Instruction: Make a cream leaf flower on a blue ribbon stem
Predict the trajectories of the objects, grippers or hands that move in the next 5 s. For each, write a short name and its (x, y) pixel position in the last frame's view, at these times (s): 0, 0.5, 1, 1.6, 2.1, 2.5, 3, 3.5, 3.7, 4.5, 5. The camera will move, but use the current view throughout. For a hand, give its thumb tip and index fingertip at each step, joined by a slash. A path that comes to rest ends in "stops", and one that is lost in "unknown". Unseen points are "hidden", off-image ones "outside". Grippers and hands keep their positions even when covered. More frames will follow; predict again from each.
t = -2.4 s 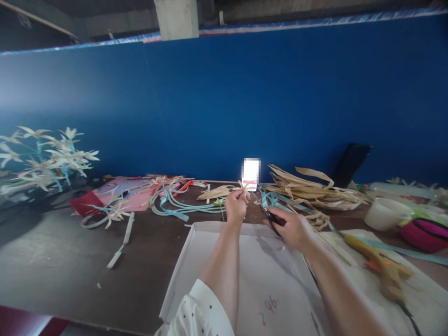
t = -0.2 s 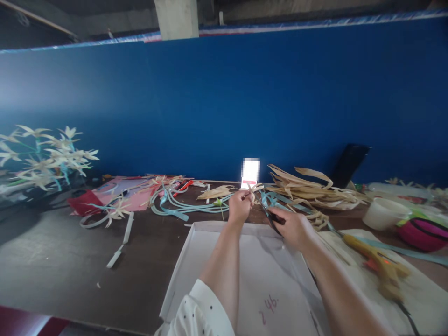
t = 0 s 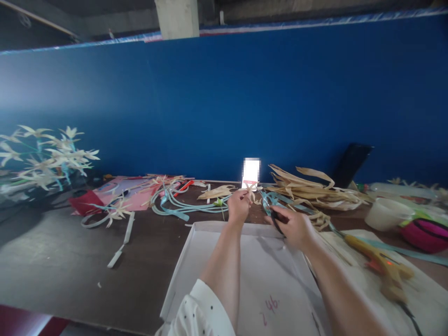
cream leaf flower: (251, 190) (244, 186) (243, 185) (243, 184) (242, 184) (244, 185) (245, 185) (246, 186) (246, 186) (242, 184) (246, 186)
black-handled scissors: (275, 216) (276, 219) (276, 221) (274, 221) (274, 221) (275, 221) (275, 221) (274, 221) (275, 221) (276, 213) (289, 211)
right hand: (270, 218)/(268, 207) (267, 218)/(264, 211) (266, 221)/(261, 215) (265, 222)/(261, 215) (264, 222)/(260, 216) (265, 223)/(261, 215) (265, 222)/(260, 215) (265, 223)/(262, 216) (265, 221)/(262, 215) (268, 214)/(270, 210) (283, 214)/(290, 214)

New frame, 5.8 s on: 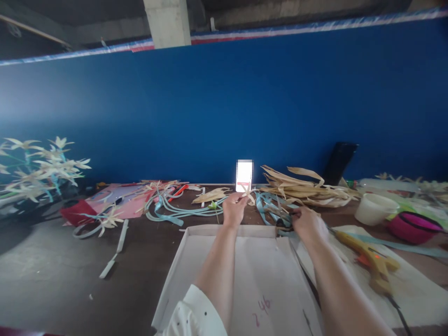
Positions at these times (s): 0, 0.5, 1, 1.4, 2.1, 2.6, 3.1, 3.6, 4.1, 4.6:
cream leaf flower: (248, 193) (252, 194) (255, 196) (268, 203) (270, 203) (270, 203) (271, 203) (271, 202) (269, 202) (257, 194)
left hand: (248, 196)/(249, 194) (249, 198)/(251, 195) (254, 199)/(256, 198) (264, 206)/(268, 204) (270, 209)/(273, 208) (269, 209)/(271, 209) (271, 207)/(272, 207) (271, 206)/(272, 206) (269, 207)/(269, 205) (260, 199)/(259, 199)
right hand: (294, 215)/(293, 211) (294, 215)/(290, 212) (279, 202)/(276, 203) (273, 202)/(270, 205) (274, 203)/(273, 204) (274, 203)/(275, 206) (275, 204)/(277, 207) (275, 203)/(277, 206) (274, 202)/(274, 204) (273, 203)/(272, 202)

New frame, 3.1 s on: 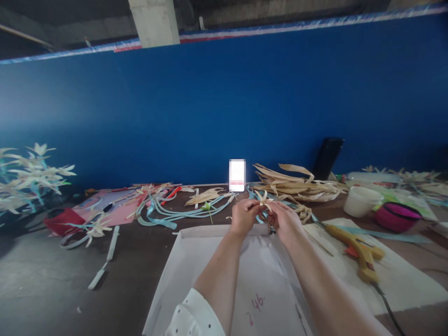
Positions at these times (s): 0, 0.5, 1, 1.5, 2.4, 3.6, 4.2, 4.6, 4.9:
cream leaf flower: (262, 201) (262, 200) (261, 200) (249, 193) (254, 196) (255, 197) (253, 194) (256, 193) (259, 193)
left hand: (263, 205)/(264, 205) (262, 204)/(263, 204) (260, 205)/(261, 203) (252, 198)/(251, 198) (257, 198)/(255, 198) (258, 199)/(256, 202) (256, 197)/(253, 201) (259, 198)/(256, 202) (259, 200)/(257, 199)
right hand: (266, 202)/(268, 205) (266, 201)/(268, 204) (264, 200)/(265, 202) (264, 201)/(264, 200) (256, 205)/(255, 207) (255, 205)/(254, 207) (254, 207)/(253, 203) (257, 205)/(255, 207) (258, 204)/(256, 205)

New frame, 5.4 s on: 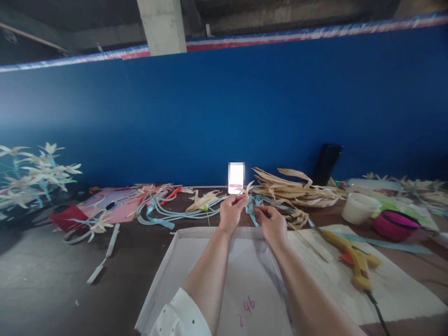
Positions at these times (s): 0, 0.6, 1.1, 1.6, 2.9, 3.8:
cream leaf flower: (248, 191) (232, 188) (221, 183) (242, 190) (252, 196) (246, 194)
left hand: (247, 197)/(247, 197) (234, 194)/(233, 193) (226, 190)/(225, 190) (243, 197)/(243, 199) (253, 202)/(253, 204) (247, 201)/(246, 201)
right hand: (256, 208)/(255, 208) (289, 197)/(288, 197) (283, 196)/(278, 201) (260, 202)/(259, 201) (253, 209)/(252, 209) (258, 206)/(256, 204)

